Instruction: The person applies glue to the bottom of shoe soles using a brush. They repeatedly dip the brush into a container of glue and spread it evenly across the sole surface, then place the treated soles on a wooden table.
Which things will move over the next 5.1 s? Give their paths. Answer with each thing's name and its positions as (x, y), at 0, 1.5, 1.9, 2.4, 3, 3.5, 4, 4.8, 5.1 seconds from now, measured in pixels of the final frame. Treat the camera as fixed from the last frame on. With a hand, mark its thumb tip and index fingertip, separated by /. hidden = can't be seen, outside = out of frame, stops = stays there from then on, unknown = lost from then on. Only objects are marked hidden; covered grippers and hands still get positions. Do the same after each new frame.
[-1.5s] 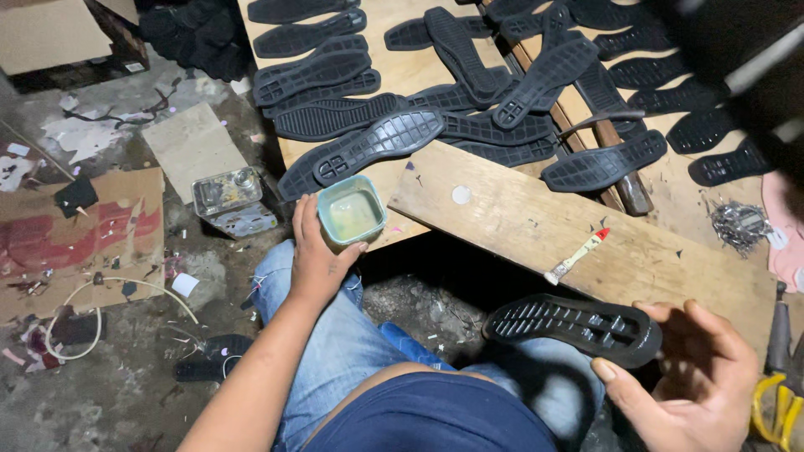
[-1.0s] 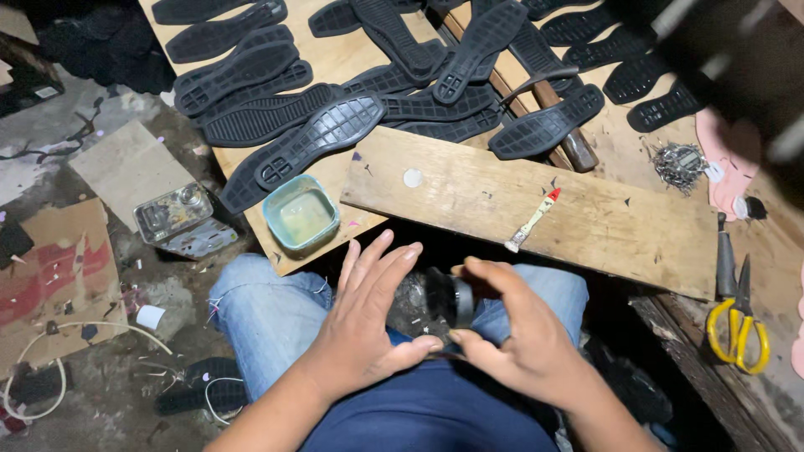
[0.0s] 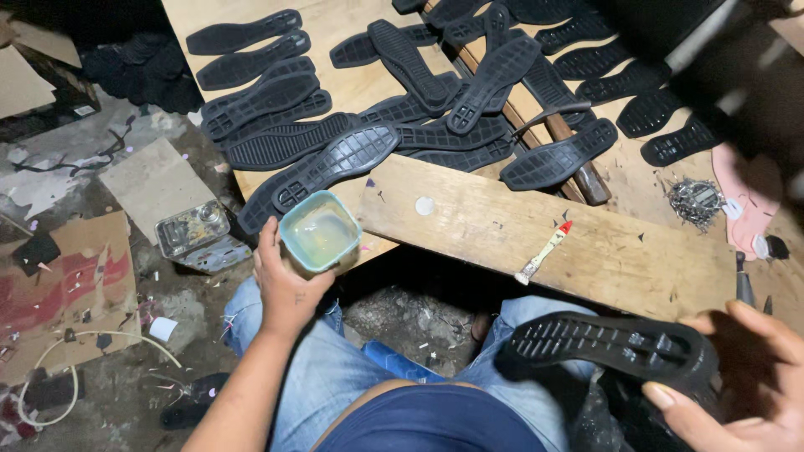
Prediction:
black rubber shoe sole: (609, 347) outside outside outside outside outside outside hidden hidden
black rubber shoe sole: (337, 163) (337, 163) (337, 163) (337, 163) (335, 163) (339, 161) (338, 170) (320, 373) (358, 358)
light blue plastic glue container: (319, 234) hidden hidden hidden (461, 225) stops
cream brush with red tip: (544, 252) (544, 252) (544, 252) (544, 252) (544, 252) (544, 252) (544, 252) (481, 211) (491, 207)
left hand: (336, 268)/(270, 219) (242, 237)/(188, 233) (245, 231)/(196, 229) (259, 230)/(208, 221) (321, 209)/(297, 183) (324, 197)/(317, 163) (312, 189)/(310, 170) (318, 266)/(364, 260) (402, 252)/(410, 229)
right hand: (651, 378)/(744, 303) outside outside (393, 12)/outside (563, 195)/(559, 187) (515, 316)/(523, 309) (546, 255)/(585, 242) (477, 214)/(482, 203) (486, 207)/(491, 201)

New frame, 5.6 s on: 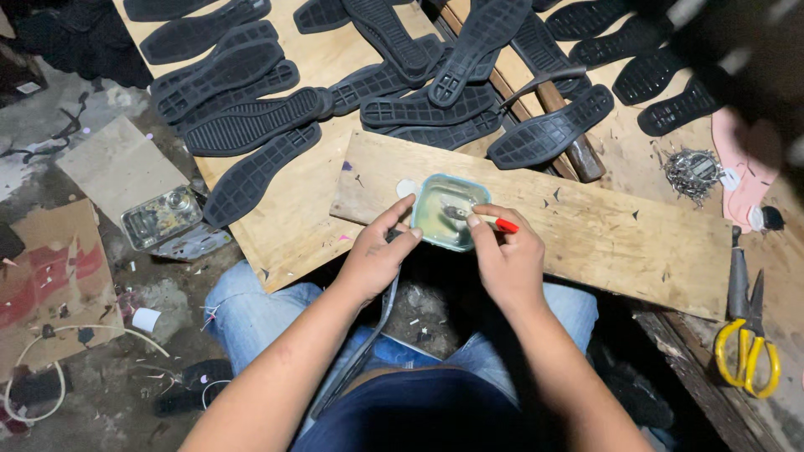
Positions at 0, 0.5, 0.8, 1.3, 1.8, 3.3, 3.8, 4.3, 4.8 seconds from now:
black rubber shoe sole: (367, 342) (381, 342) (373, 349) (382, 348) (382, 350) (382, 339) (376, 331) stops
light blue plastic glue container: (448, 212) (450, 226) (449, 227) (448, 226) (448, 230) (437, 215) stops
cream brush with red tip: (480, 220) (460, 241) (467, 240) (492, 219) (466, 235) (483, 233) (466, 209) (454, 211) (480, 208)
left hand: (419, 235)/(413, 198) (420, 261)/(412, 218) (426, 266)/(416, 222) (428, 268)/(411, 217) (429, 272)/(417, 220) (395, 231)/(403, 206) (408, 234)/(397, 200) (412, 237)/(403, 201) (414, 239)/(396, 200)
right hand: (473, 222)/(477, 211) (457, 243)/(461, 235) (459, 237)/(454, 241) (494, 212)/(488, 217) (460, 240)/(463, 238) (516, 214)/(490, 223) (470, 210)/(473, 206) (454, 201)/(466, 211) (497, 205)/(484, 203)

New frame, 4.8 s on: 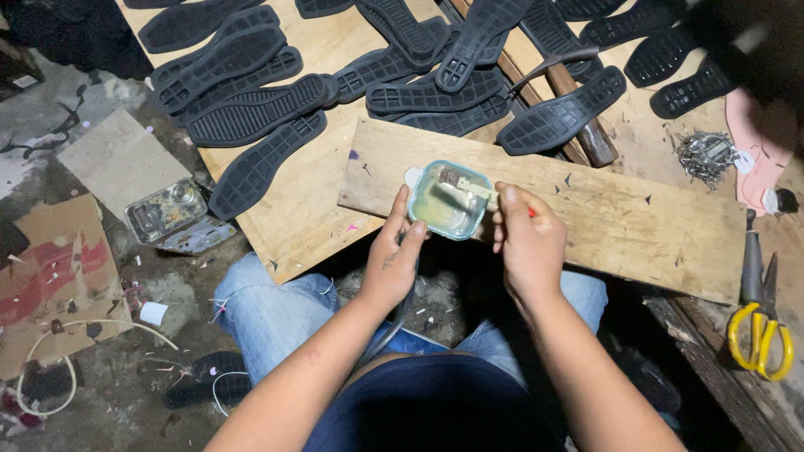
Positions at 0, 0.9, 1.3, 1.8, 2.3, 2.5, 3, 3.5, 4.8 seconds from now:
black rubber shoe sole: (392, 321) (389, 322) (387, 321) (390, 316) (402, 307) (383, 280) (365, 333) (337, 332) (376, 352)
light blue plastic glue container: (450, 200) (446, 198) (438, 195) (443, 192) (460, 173) (450, 173) stops
cream brush with red tip: (490, 196) (469, 192) (467, 192) (467, 184) (487, 175) (501, 163) (525, 173) (522, 216) (512, 293)
left hand: (423, 228)/(404, 189) (430, 236)/(411, 191) (421, 236)/(393, 203) (421, 227)/(405, 210) (414, 224)/(413, 203) (330, 191)/(345, 185) (326, 271)/(362, 250) (313, 297)/(379, 256) (355, 363)/(391, 253)
right hand: (507, 192)/(494, 190) (498, 198)/(483, 200) (493, 196)/(485, 194) (475, 185)/(483, 180) (514, 174)/(511, 174) (530, 167)/(528, 165) (562, 182)/(543, 174) (560, 201)/(533, 195) (483, 298)/(484, 278)

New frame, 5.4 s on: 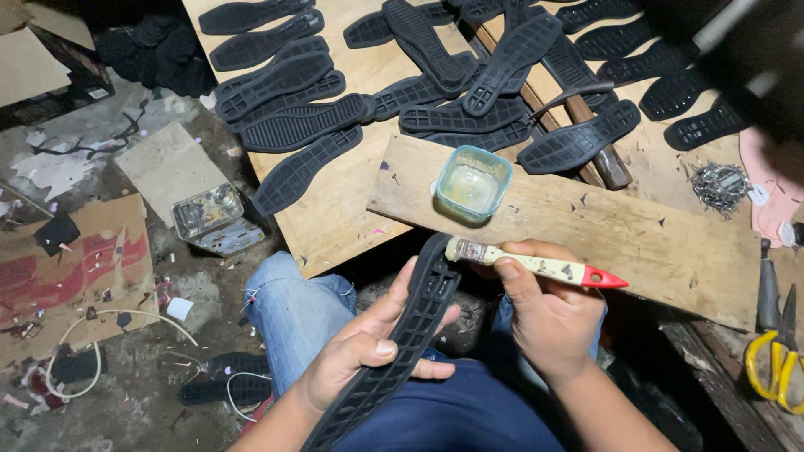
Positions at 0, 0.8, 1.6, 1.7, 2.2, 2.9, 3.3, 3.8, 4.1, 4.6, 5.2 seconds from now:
black rubber shoe sole: (404, 339) (397, 339) (382, 333) (371, 329) (375, 327) (383, 322) (380, 320) (392, 258) (410, 258) (377, 266) (350, 301)
cream brush with red tip: (534, 265) (518, 278) (526, 266) (540, 263) (525, 264) (548, 243) (478, 298) (432, 382) (475, 310) (501, 346) (478, 179)
left hand: (386, 347)/(423, 262) (389, 341)/(419, 259) (369, 315)/(403, 248) (357, 299)/(404, 252) (349, 326)/(419, 257) (356, 315)/(434, 252) (359, 285)/(422, 238) (363, 251)/(392, 185) (373, 251)/(412, 177) (338, 255)/(384, 182) (312, 293)/(362, 236)
right hand: (505, 271)/(510, 252) (490, 270)/(502, 250) (499, 270)/(504, 257) (508, 270)/(511, 256) (493, 278)/(491, 263) (519, 246)/(519, 232) (455, 312)/(449, 297) (413, 366)/(411, 349) (438, 318)/(438, 300) (465, 343)/(452, 317) (479, 192)/(471, 179)

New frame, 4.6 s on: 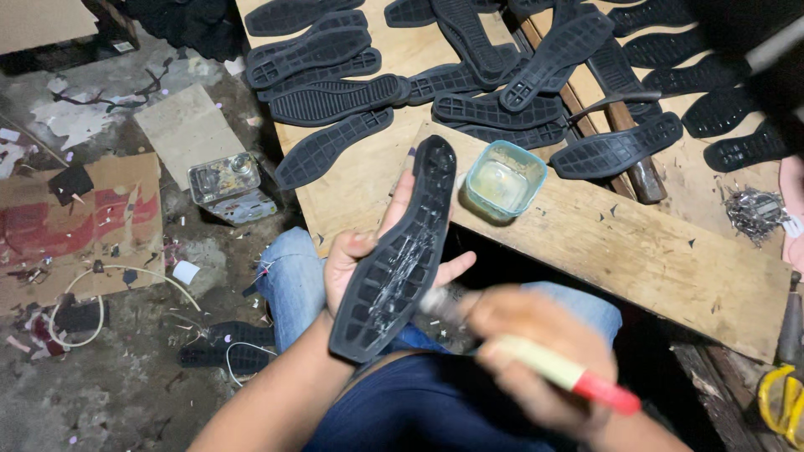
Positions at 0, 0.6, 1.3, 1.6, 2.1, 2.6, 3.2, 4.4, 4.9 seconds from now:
black rubber shoe sole: (402, 255) (369, 288) (387, 288) (397, 288) (398, 286) (402, 265) (414, 238) (431, 194) (444, 207)
cream brush with red tip: (528, 352) (505, 177) (563, 234) (542, 295) (540, 288) (510, 334) (546, 345) (497, 355) (499, 351)
left hand: (366, 239)/(417, 169) (333, 275)/(386, 222) (326, 302)/(421, 219) (336, 303)/(431, 219) (340, 302)/(432, 217) (351, 263)/(425, 184) (362, 239)/(430, 173) (383, 216)/(418, 124) (403, 214)/(444, 137)
right hand: (489, 345)/(479, 316) (504, 191)/(498, 177) (546, 243)/(541, 228) (522, 312)/(520, 289) (511, 300)/(513, 282) (493, 343)/(493, 321) (507, 348)/(511, 320) (471, 352)/(476, 333) (479, 360)/(473, 337)

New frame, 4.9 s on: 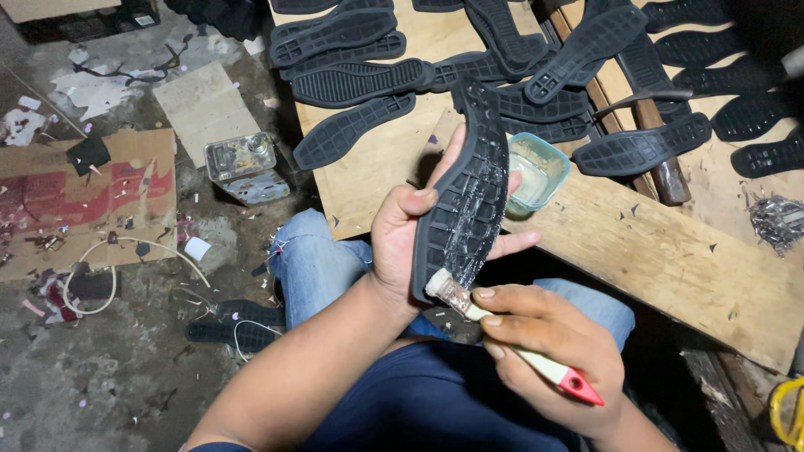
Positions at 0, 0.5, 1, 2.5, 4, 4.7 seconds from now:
black rubber shoe sole: (467, 195) (478, 211) (463, 196) (445, 203) (463, 211) (464, 231)
cream brush with red tip: (515, 342) (531, 339) (531, 379) (582, 233) (575, 322) (494, 310)
left hand: (427, 198)/(471, 124) (440, 200)/(485, 142) (417, 194)/(468, 122) (380, 188)/(437, 140) (352, 172)/(473, 148) (368, 183)/(479, 165)
right hand: (494, 349)/(490, 326) (509, 345)/(505, 321) (514, 364)/(514, 337) (581, 231)/(567, 217) (540, 337)/(537, 302) (469, 312)/(478, 287)

